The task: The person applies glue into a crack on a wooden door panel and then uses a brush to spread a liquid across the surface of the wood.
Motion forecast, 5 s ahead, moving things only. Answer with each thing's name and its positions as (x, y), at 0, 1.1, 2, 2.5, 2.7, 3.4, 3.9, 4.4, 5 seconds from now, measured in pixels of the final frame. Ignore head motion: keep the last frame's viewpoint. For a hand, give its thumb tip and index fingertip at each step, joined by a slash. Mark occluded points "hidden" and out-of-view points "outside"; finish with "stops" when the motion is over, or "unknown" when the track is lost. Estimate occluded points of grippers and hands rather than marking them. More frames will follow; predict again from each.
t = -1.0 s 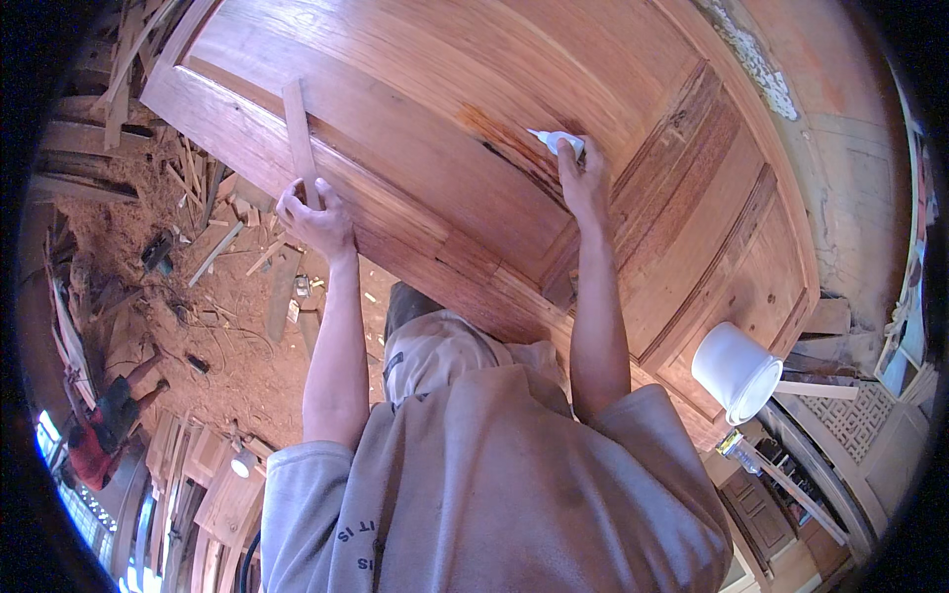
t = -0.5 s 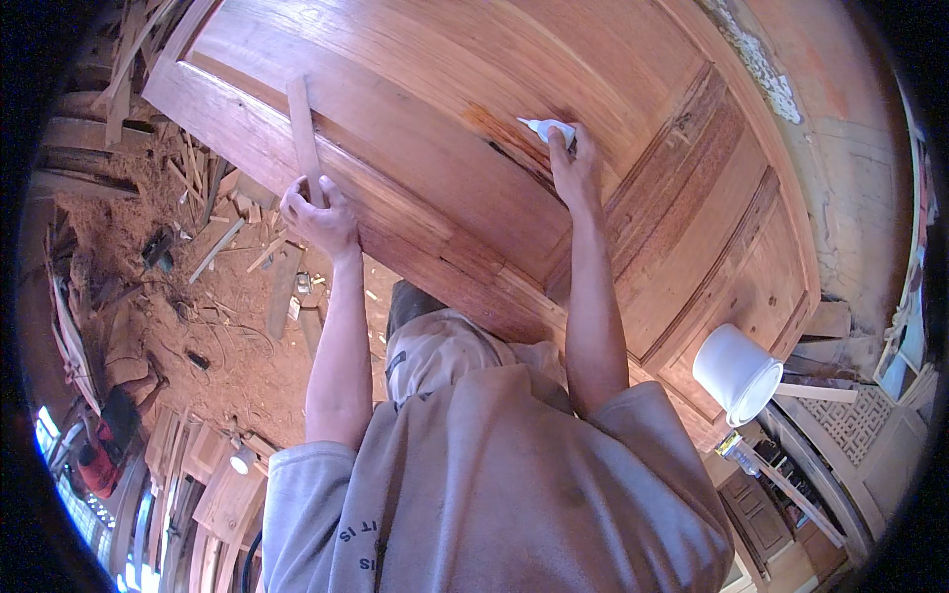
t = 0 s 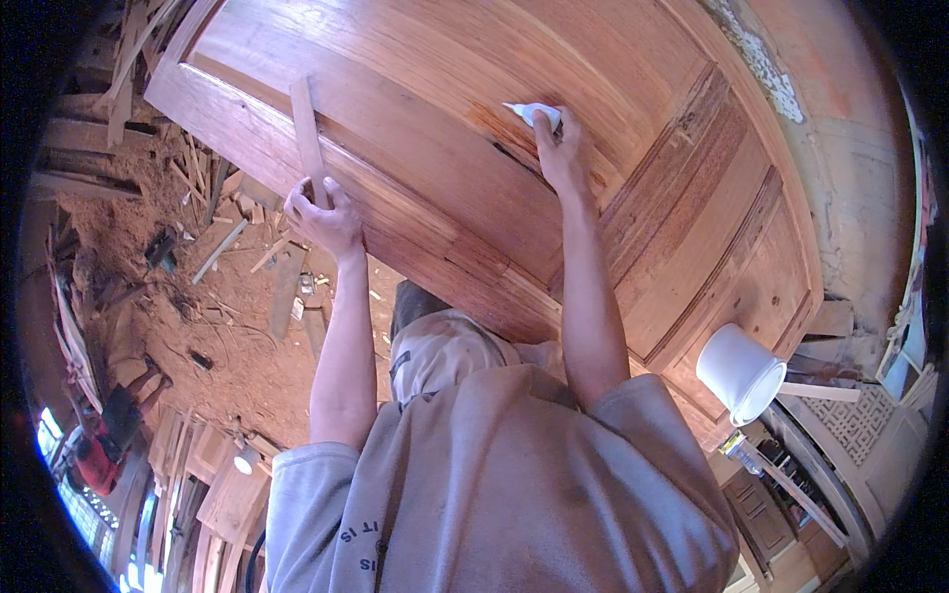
small white glue bottle: (538, 114) (635, 196) (632, 192) (620, 179) (616, 176) (615, 171) (581, 135) (559, 115) (540, 99)
right hand: (536, 110)/(542, 116) (639, 195)/(630, 197) (636, 192)/(629, 197) (622, 178)/(618, 182) (620, 174)/(616, 179) (620, 171)/(617, 175) (581, 136)/(577, 142) (560, 113)/(560, 120) (537, 95)/(542, 104)

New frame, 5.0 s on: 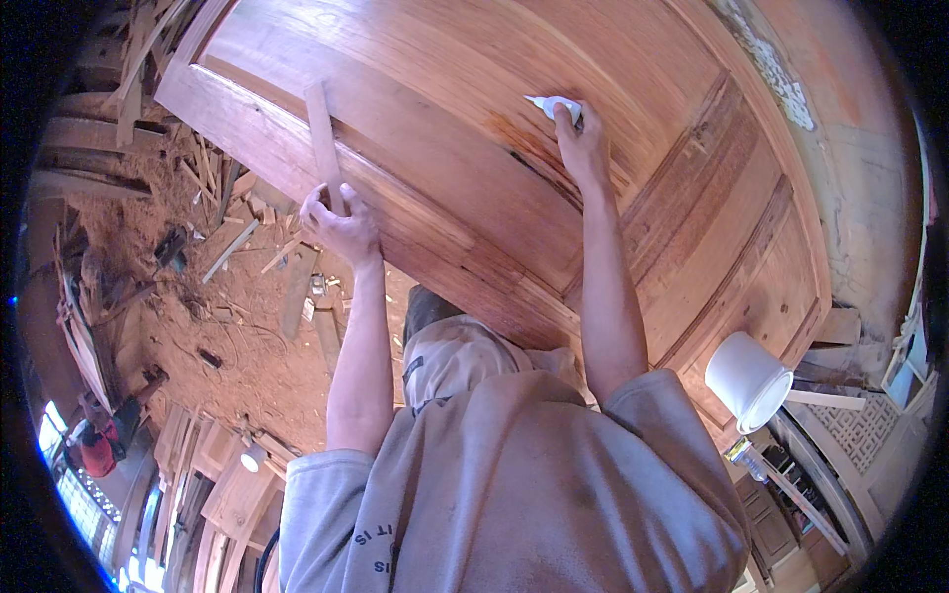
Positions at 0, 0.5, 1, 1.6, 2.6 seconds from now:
small white glue bottle: (558, 107) (541, 94) (528, 79) (569, 107) (586, 132)
right hand: (556, 104)/(560, 112) (541, 90)/(547, 96) (523, 75)/(533, 82) (568, 109)/(573, 114) (586, 129)/(584, 139)

